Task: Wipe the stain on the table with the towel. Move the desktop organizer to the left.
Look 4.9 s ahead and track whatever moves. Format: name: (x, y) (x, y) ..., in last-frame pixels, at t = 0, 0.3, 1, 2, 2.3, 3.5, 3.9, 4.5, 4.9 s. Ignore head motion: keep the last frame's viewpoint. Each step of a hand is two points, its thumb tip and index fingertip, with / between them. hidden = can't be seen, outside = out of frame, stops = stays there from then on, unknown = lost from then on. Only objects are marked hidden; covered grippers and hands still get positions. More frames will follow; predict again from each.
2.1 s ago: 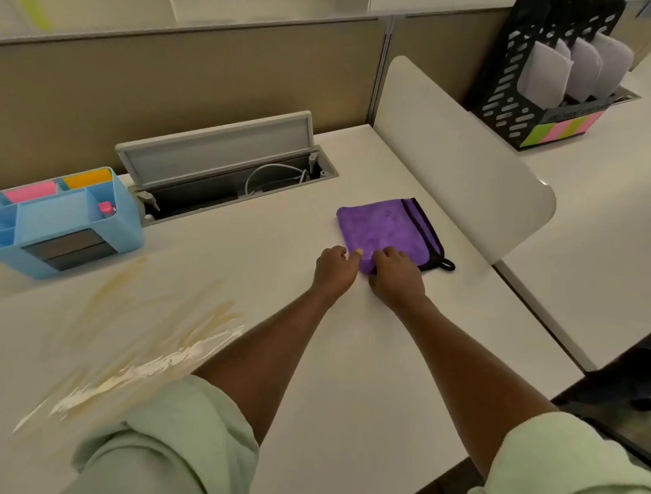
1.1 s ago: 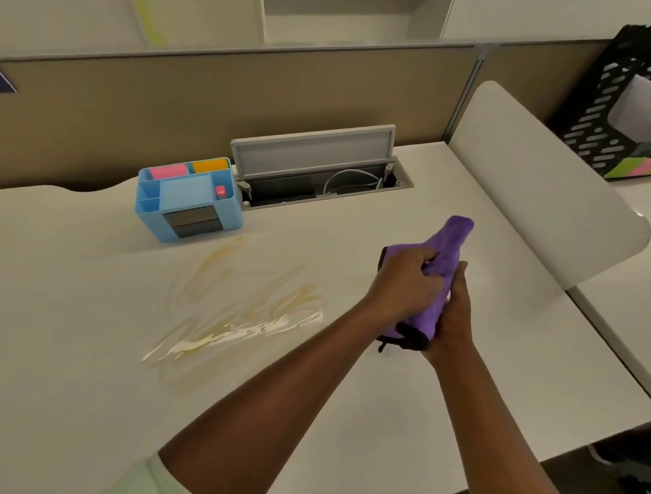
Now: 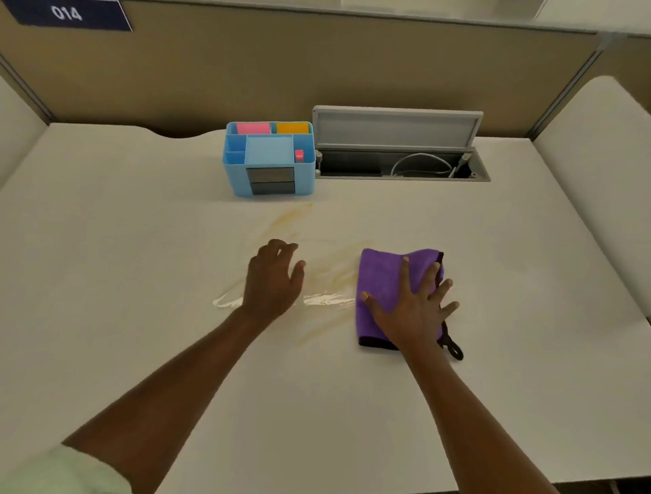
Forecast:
purple towel with black trim: (399, 298) (397, 296) (392, 282) (370, 309) (319, 279) (318, 264) (317, 263) (315, 264) (320, 259)
blue desktop organizer: (270, 159) (270, 159) (270, 159) (270, 159) (270, 159) (270, 159) (266, 157) (114, 183) (108, 186)
left hand: (291, 264)/(284, 251) (198, 272)/(195, 253) (195, 274)/(194, 249) (194, 274)/(195, 250) (193, 272)/(195, 249) (213, 159)/(210, 177) (221, 159)/(222, 169) (70, 210)/(83, 220) (169, 254)/(171, 249)
right hand: (364, 291)/(408, 261) (352, 285)/(382, 260) (363, 265)/(371, 246) (348, 291)/(352, 266) (291, 275)/(299, 249) (290, 258)/(298, 233) (290, 258)/(297, 232) (288, 258)/(297, 233) (295, 253)/(303, 232)

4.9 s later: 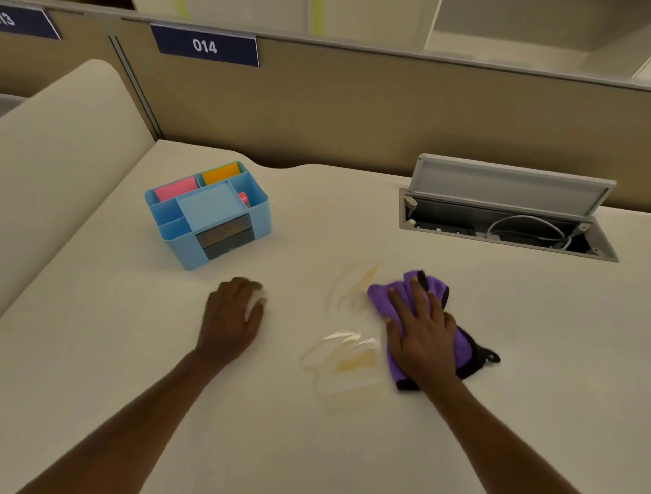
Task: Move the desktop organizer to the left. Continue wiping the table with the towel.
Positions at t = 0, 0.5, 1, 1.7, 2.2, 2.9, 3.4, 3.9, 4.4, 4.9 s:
purple towel with black trim: (419, 329) (404, 336) (385, 309) (404, 268) (414, 284) (396, 353) (353, 308) (338, 287) (344, 354) (340, 364)
left hand: (261, 298)/(259, 290) (278, 298)/(281, 274) (278, 297)/(281, 274) (277, 297)/(281, 275) (272, 322)/(272, 296) (256, 353)/(256, 322) (256, 354)/(256, 321) (257, 351)/(257, 319) (254, 353)/(254, 324) (240, 377)/(236, 347)
right hand: (392, 317)/(398, 291) (380, 328)/(377, 300) (355, 310)/(350, 284) (372, 257)/(375, 236) (386, 275)/(389, 252) (374, 354)/(374, 321) (327, 311)/(324, 283) (318, 304)/(310, 278) (315, 364)/(307, 329) (317, 379)/(312, 341)

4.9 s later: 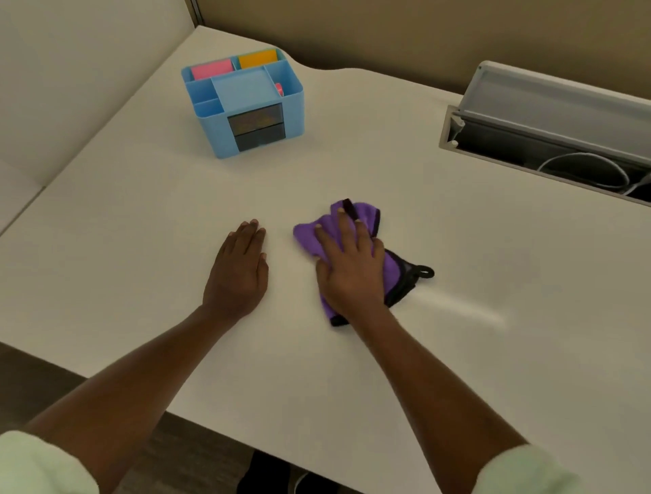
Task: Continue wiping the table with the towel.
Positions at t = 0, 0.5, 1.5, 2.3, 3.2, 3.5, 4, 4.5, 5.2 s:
purple towel with black trim: (352, 262) (338, 274) (349, 248) (532, 326) (381, 353) (525, 300) (583, 331) (569, 322) (436, 188)
left hand: (258, 256)/(258, 232) (255, 258)/(258, 232) (254, 259)/(257, 232) (256, 259)/(257, 232) (295, 316)/(290, 290) (301, 316)/(291, 290) (304, 317)/(289, 290) (304, 315)/(288, 288) (293, 270)/(281, 253)
right hand: (328, 271)/(328, 238) (312, 276)/(309, 239) (321, 243)/(323, 210) (496, 309)/(501, 278) (361, 359)/(359, 316) (493, 279)/(509, 253) (545, 302)/(556, 274) (535, 301)/(545, 270) (399, 174)/(410, 154)

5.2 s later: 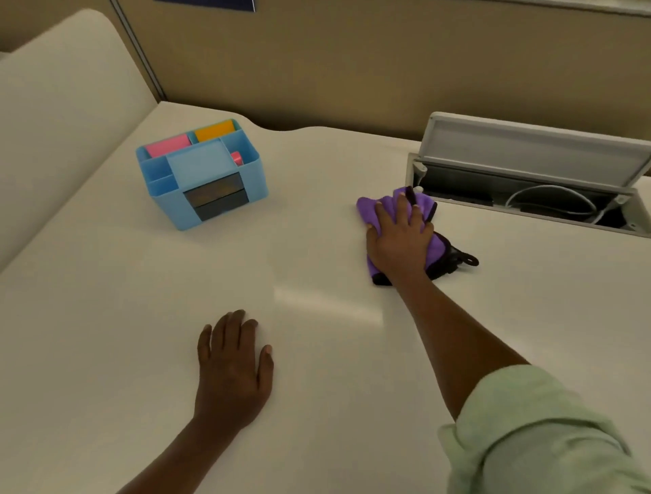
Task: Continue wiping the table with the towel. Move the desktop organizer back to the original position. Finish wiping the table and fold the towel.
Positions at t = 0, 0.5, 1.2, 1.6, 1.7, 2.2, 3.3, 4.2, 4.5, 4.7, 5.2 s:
purple towel with black trim: (405, 237) (309, 300) (362, 291) (361, 293) (363, 296) (364, 298) (454, 344) (375, 361) (506, 403) (484, 424) (507, 443)
blue desktop organizer: (203, 172) (203, 172) (200, 170) (245, 167) (279, 166) (362, 171) stops
left hand: (260, 348)/(248, 327) (240, 339)/(243, 325) (159, 187)/(161, 197) (196, 172)/(195, 178) (228, 167)/(221, 172) (315, 168)/(311, 171) (284, 360)/(279, 345) (282, 359)/(270, 357) (392, 399)/(379, 386) (484, 410)/(449, 379) (478, 397)/(472, 409)
right hand: (365, 227)/(375, 206) (277, 316)/(263, 287) (327, 292)/(320, 262) (328, 294)/(321, 263) (329, 294)/(324, 263) (331, 297)/(327, 266) (419, 328)/(429, 298) (350, 371)/(338, 334) (465, 371)/(484, 342) (484, 398)/(521, 368) (548, 437)/(556, 419)

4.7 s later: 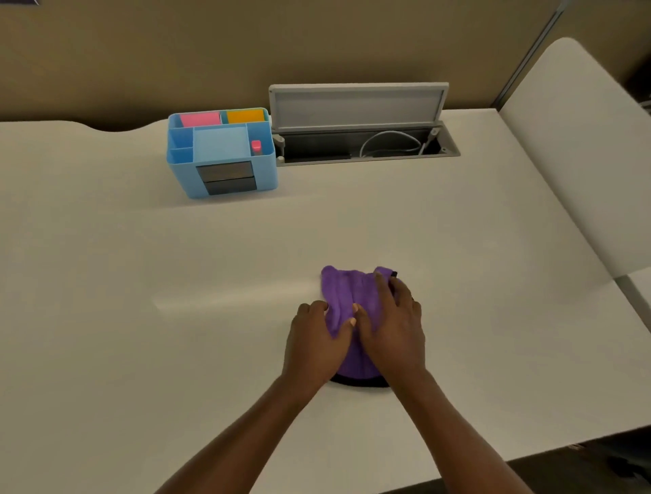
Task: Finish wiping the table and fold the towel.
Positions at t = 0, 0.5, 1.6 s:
purple towel with black trim: (358, 326) (375, 332) (505, 238)
left hand: (352, 316)/(330, 304) (348, 308)/(347, 319) (505, 250)/(490, 213)
right hand: (354, 307)/(377, 277) (397, 316)/(406, 304) (515, 226)/(524, 203)

